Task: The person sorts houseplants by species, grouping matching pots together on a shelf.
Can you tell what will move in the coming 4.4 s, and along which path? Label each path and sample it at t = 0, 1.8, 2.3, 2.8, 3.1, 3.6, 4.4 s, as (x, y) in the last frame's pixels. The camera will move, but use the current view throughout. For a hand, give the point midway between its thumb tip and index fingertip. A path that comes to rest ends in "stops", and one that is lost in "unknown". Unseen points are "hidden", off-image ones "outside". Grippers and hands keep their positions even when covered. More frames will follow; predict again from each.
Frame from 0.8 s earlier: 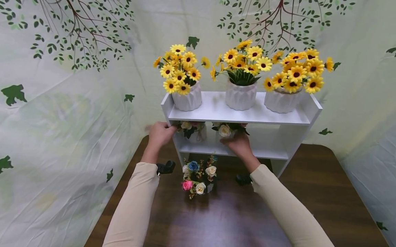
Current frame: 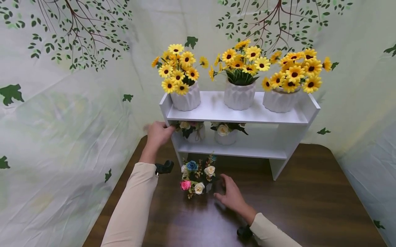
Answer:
pot of blue, pink and cream roses: (197, 178) hidden hidden hidden (277, 146) (274, 138) hidden

